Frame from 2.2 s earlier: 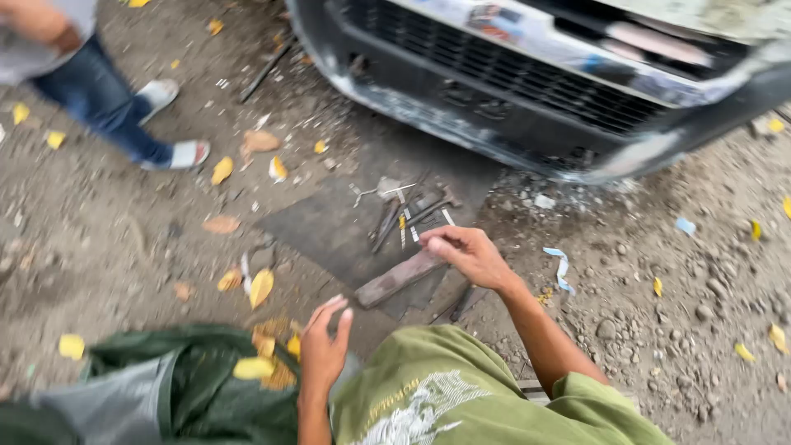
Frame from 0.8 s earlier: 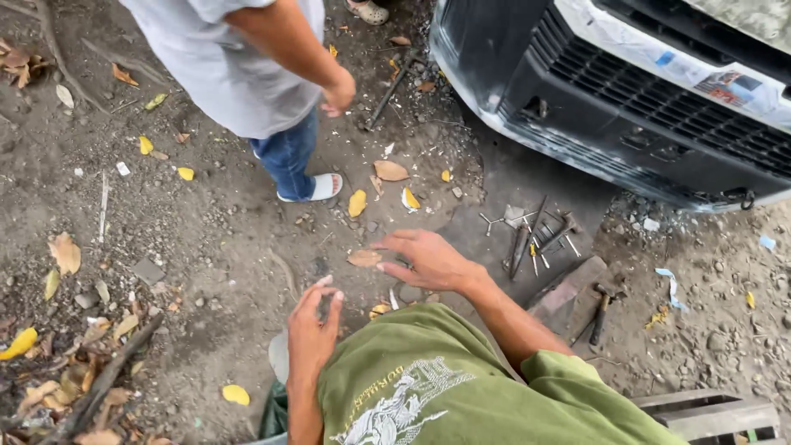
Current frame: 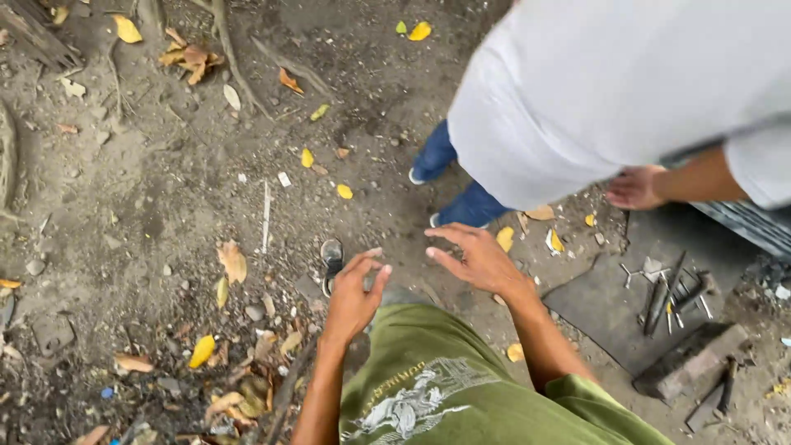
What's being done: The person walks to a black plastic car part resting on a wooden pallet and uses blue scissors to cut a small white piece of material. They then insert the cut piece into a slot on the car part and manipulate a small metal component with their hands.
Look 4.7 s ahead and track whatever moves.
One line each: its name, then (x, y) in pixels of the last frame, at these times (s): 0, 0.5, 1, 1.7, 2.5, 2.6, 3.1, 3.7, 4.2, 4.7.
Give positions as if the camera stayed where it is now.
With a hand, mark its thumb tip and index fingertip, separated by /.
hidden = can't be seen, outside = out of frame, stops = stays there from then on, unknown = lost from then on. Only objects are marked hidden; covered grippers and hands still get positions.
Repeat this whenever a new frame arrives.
small whitish metal piece: (374, 252) (292, 18) outside outside hidden hidden hidden hidden hidden hidden
left hand: (387, 270)/(381, 268) (231, 88)/(230, 88) outside outside outside outside outside outside outside outside
right hand: (431, 255)/(427, 234) (289, 6)/outside outside outside outside outside outside outside outside outside

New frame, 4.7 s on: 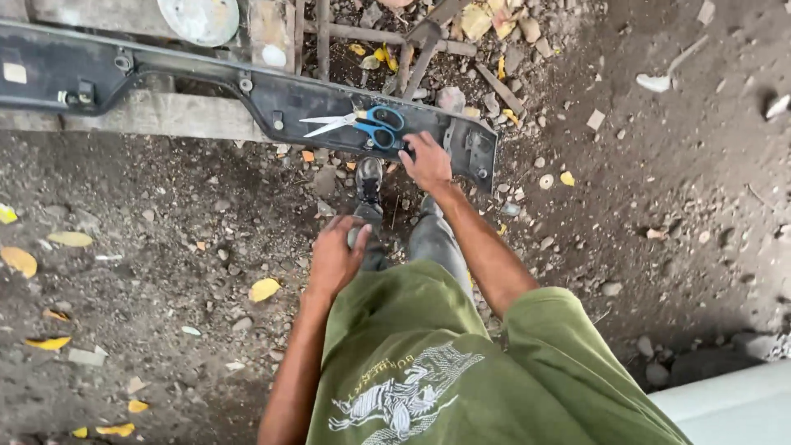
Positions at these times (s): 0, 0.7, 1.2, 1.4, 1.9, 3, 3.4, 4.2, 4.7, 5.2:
small whitish metal piece: hidden (469, 177) (484, 152) (493, 145) stops
left hand: (368, 228)/(363, 225) (468, 183)/(465, 173) (479, 152)/(475, 143) (488, 146)/(489, 136) (485, 144)/(483, 136) (490, 154)/(485, 140) (485, 154)/(490, 140) (493, 155)/(493, 135) (496, 154)/(488, 134) (495, 152)/(485, 133)
right hand: (400, 154)/(404, 138) (477, 189)/(477, 170) (510, 158)/(517, 131) (504, 158)/(506, 127) (503, 156)/(505, 127) (500, 147)/(507, 129) (503, 155)/(507, 127) (504, 155)/(509, 125) stops

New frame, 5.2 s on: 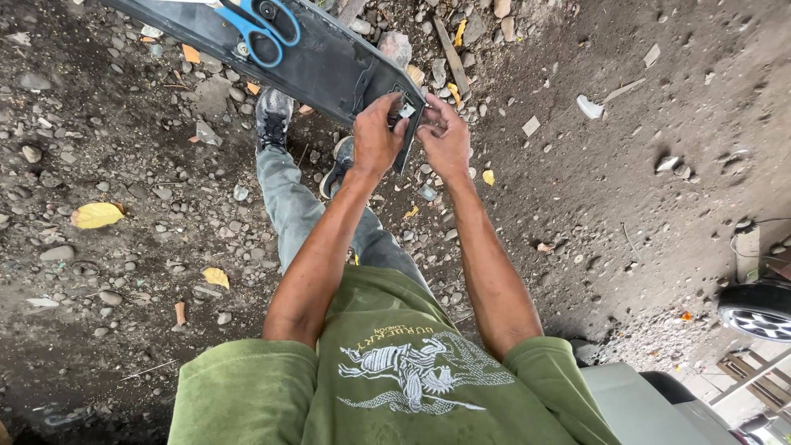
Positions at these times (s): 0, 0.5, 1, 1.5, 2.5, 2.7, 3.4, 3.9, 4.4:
blue-handled scissors: (240, 10) (240, 10) (240, 10) (240, 10) (240, 10) (240, 10) outside outside (243, 211)
small whitish metal piece: (407, 111) (409, 112) (409, 112) (410, 112) (408, 112) (400, 116) (217, 108) (125, 57) (162, 103)
left hand: (404, 122)/(398, 93) (405, 121)/(402, 93) (407, 121)/(404, 96) (410, 121)/(405, 99) (408, 120)/(392, 87) (402, 125)/(391, 94) (219, 114)/(212, 96) (120, 54)/(120, 40) (151, 112)/(154, 82)
right hand: (421, 128)/(429, 93) (417, 121)/(429, 95) (420, 128)/(431, 94) (423, 129)/(431, 95) (417, 121)/(427, 97) (426, 124)/(438, 101) (241, 40)/outside (262, 27)/outside (253, 243)/(276, 153)

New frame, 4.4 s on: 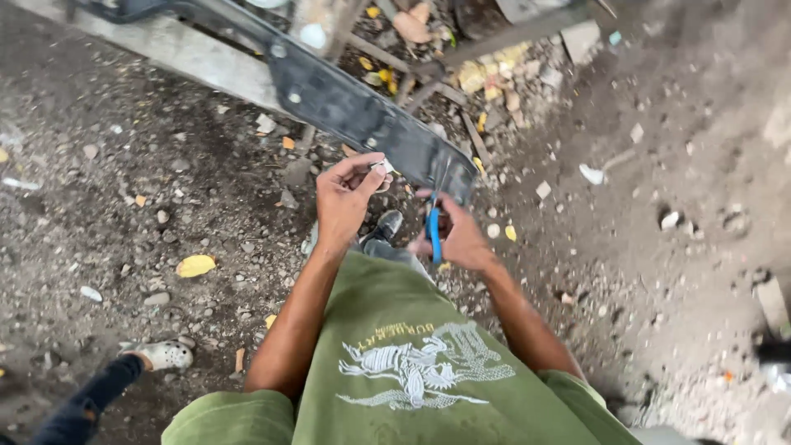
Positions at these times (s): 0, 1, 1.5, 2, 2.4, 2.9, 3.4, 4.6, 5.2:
blue-handled scissors: (434, 215) (498, 301) (501, 314) (502, 323) (499, 316) (484, 316) (487, 318) (469, 314) (469, 320)
small whitish metal piece: (384, 166) (515, 276) (525, 295) (528, 301) (522, 292) (506, 292) (519, 302) (508, 284) (483, 283)
left hand: (381, 170)/(381, 156) (512, 278)/(515, 268) (523, 297)/(527, 287) (527, 305)/(531, 296) (522, 293)/(521, 288) (505, 296)/(505, 290) (518, 307)/(521, 301) (505, 285)/(507, 278) (482, 282)/(483, 275)
right hand: (412, 244)/(422, 194) (484, 331)/(495, 300) (489, 341)/(499, 313) (490, 342)/(502, 321) (485, 340)/(496, 317) (467, 333)/(485, 310) (486, 371)/(489, 324) (478, 300)/(467, 290) (489, 343)/(463, 303)

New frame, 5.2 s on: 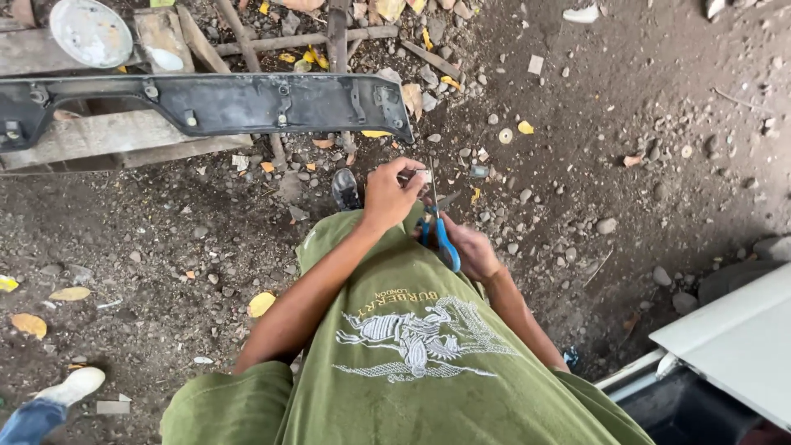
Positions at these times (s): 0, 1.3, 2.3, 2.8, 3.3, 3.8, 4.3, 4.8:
blue-handled scissors: (438, 219) (418, 205) (420, 203) (428, 205) (426, 207) (422, 211) (421, 204) (416, 206)
right hand: (449, 227)/(423, 206) (397, 228)/(406, 200) (414, 246)/(418, 222) (441, 127)/(415, 128) (427, 129)/(425, 142) (425, 127)/(423, 148) (431, 118)/(426, 139) (438, 111)/(419, 149)

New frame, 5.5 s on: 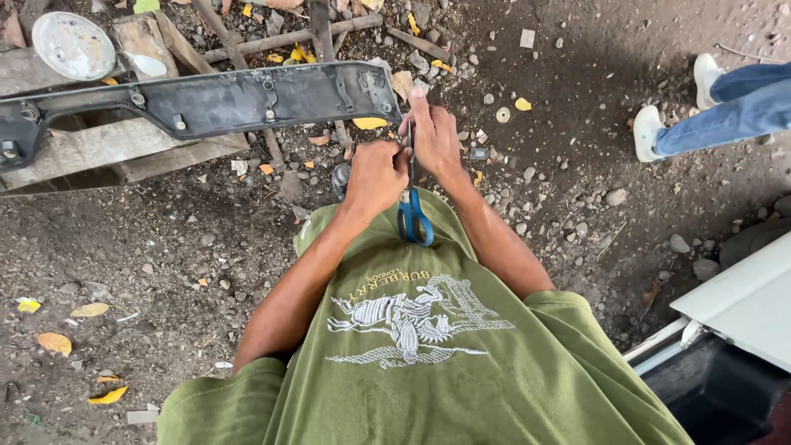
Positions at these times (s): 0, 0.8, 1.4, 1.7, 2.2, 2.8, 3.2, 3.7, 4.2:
left hand: (406, 153)/(398, 161) (403, 154)/(397, 160) (400, 154)/(393, 161) (399, 160)/(391, 169) (399, 163)/(392, 169) stops
right hand: (419, 89)/(406, 133) (415, 93)/(405, 136) (413, 99)/(404, 134) (404, 100)/(393, 139) stops

